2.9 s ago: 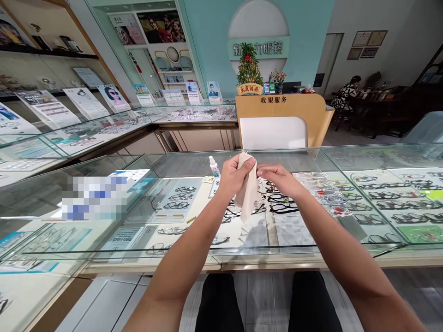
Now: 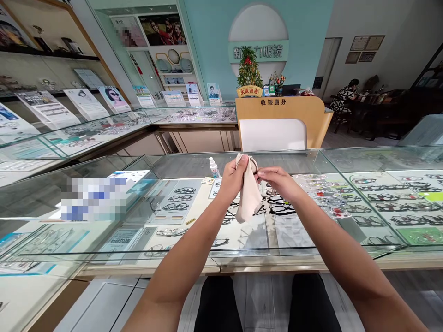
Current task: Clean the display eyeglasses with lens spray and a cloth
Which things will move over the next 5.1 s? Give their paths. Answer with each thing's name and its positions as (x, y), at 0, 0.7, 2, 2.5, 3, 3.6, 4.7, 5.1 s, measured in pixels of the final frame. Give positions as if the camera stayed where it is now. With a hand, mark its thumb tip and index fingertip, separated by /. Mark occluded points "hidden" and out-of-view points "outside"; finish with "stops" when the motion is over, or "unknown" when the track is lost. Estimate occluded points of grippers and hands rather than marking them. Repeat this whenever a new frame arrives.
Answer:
brown round-framed eyeglasses: (258, 172) (260, 165) (272, 92) (254, 86) (257, 89) (256, 96) stops
beige cleaning cloth: (248, 189) (249, 180) (219, 114) (213, 117) (213, 119) (213, 116) stops
left hand: (249, 153)/(250, 172) (236, 148)/(240, 161) (264, 111)/(232, 77) (247, 105)/(220, 88) (243, 108)/(228, 92) (244, 108)/(232, 101) stops
right hand: (257, 174)/(254, 183) (262, 167)/(256, 173) (307, 82)/(296, 78) (275, 107)/(287, 80) (278, 105)/(286, 81) (277, 112)/(280, 96) (276, 113)/(279, 102) (275, 113)/(280, 105)

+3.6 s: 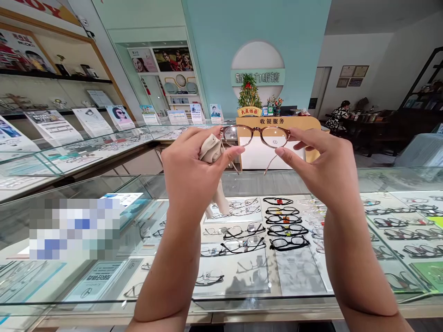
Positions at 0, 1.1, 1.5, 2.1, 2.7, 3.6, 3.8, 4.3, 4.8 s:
left hand: (245, 146)/(232, 139) (244, 148)/(232, 138) (244, 148)/(232, 140) (244, 148)/(231, 141) (243, 148)/(231, 140) (251, 147)/(227, 133) (245, 145)/(227, 130) (242, 147)/(232, 132) (247, 144)/(226, 121)
right hand: (278, 149)/(281, 132) (278, 151)/(280, 138) (277, 151)/(281, 141) (276, 150)/(280, 140) (276, 150)/(280, 142) (281, 147)/(283, 127) (280, 144)/(282, 119) (281, 143)/(284, 119) (284, 144)/(286, 118)

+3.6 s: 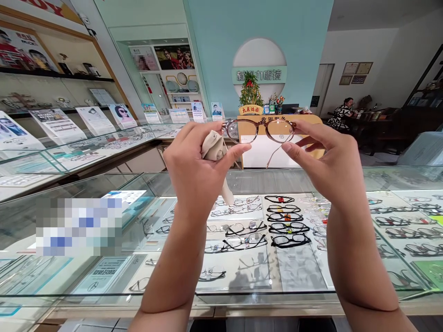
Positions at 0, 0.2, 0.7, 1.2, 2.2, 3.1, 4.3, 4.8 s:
left hand: (254, 144)/(230, 131) (248, 142)/(230, 128) (244, 145)/(234, 130) (249, 142)/(229, 119) (249, 139)/(233, 122) stops
right hand: (284, 145)/(285, 125) (283, 142)/(284, 117) (284, 140)/(287, 116) (286, 142)/(288, 116) (283, 142)/(286, 113) stops

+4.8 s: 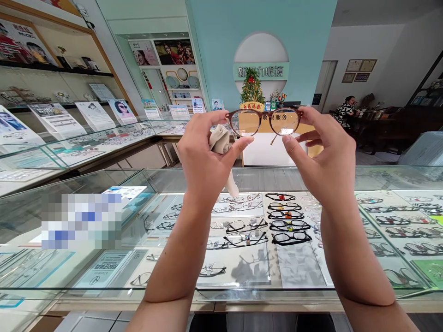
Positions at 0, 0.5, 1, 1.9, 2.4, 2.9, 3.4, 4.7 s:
left hand: (251, 138)/(236, 116) (251, 137)/(236, 118) (250, 138)/(235, 119) (250, 137)/(236, 125) (249, 136)/(235, 126) (250, 138)/(235, 126) (244, 137)/(227, 111) (255, 140)/(227, 110)
right hand: (286, 139)/(290, 109) (286, 139)/(291, 109) (285, 139)/(289, 110) (281, 136)/(290, 112) (282, 136)/(288, 115) (281, 137)/(287, 117) (282, 142)/(287, 107) (308, 119)/(297, 110)

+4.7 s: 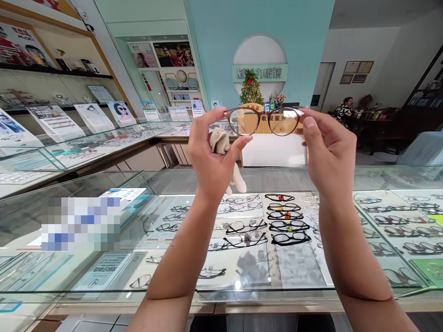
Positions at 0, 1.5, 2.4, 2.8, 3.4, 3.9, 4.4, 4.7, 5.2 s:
brown round-framed eyeglasses: (264, 119) (267, 125) (274, 124) (274, 125) (268, 122) (273, 120) (249, 172) (247, 205) (242, 218)
beige cleaning cloth: (221, 148) (228, 149) (232, 151) (232, 153) (237, 174) (235, 191) (216, 200) (214, 214) (238, 199)
left hand: (254, 141)/(226, 112) (257, 141)/(238, 114) (262, 142)/(243, 120) (263, 142)/(241, 121) (249, 128)/(235, 117) (254, 131)/(266, 146) (235, 178)/(230, 182) (236, 195)/(233, 198) (242, 203)/(239, 207)
right hand: (306, 121)/(295, 112) (310, 122)/(299, 114) (312, 114)/(307, 120) (311, 116)/(311, 122) (310, 116)/(307, 126) (269, 146)/(271, 146) (260, 175)/(261, 178) (254, 210)/(254, 211) (245, 218)/(251, 217)

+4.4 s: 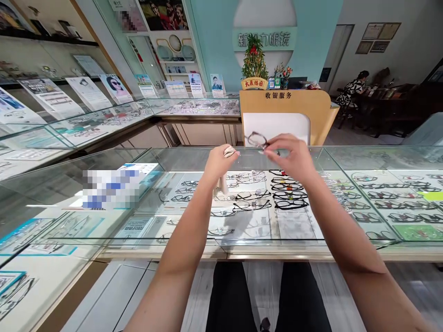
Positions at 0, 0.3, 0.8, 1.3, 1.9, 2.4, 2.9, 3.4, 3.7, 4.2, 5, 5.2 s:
brown round-framed eyeglasses: (258, 141) (252, 177) (247, 189) (252, 188) (260, 186) stops
beige cleaning cloth: (225, 171) (222, 184) (243, 172) (248, 175) (236, 177) (246, 182) (244, 180) (247, 183) (248, 184) (247, 182) stops
clear-framed eyeglasses: hidden hidden hidden (251, 175) (250, 156) (259, 156) (259, 156) (267, 161) (267, 160) (262, 157) stops
left hand: (242, 151)/(237, 155) (241, 169)/(239, 171) (246, 176)/(244, 179) (248, 181)/(247, 184) (248, 157)/(244, 160) (261, 158)/(256, 161) (261, 161)/(257, 160) (268, 169)/(265, 166) (270, 170)/(265, 168) (265, 164)/(260, 162) (263, 164)/(256, 160) (266, 170)/(255, 157)
right hand: (266, 146)/(267, 148) (258, 181)/(258, 182) (250, 189)/(255, 188) (248, 190)/(255, 193) (263, 159)/(272, 172) (259, 164)/(261, 168) (267, 158)/(268, 163) (271, 156)/(287, 147) (274, 157)/(285, 147) (282, 164)/(277, 153) (263, 161)/(258, 160) (260, 163)/(259, 164)

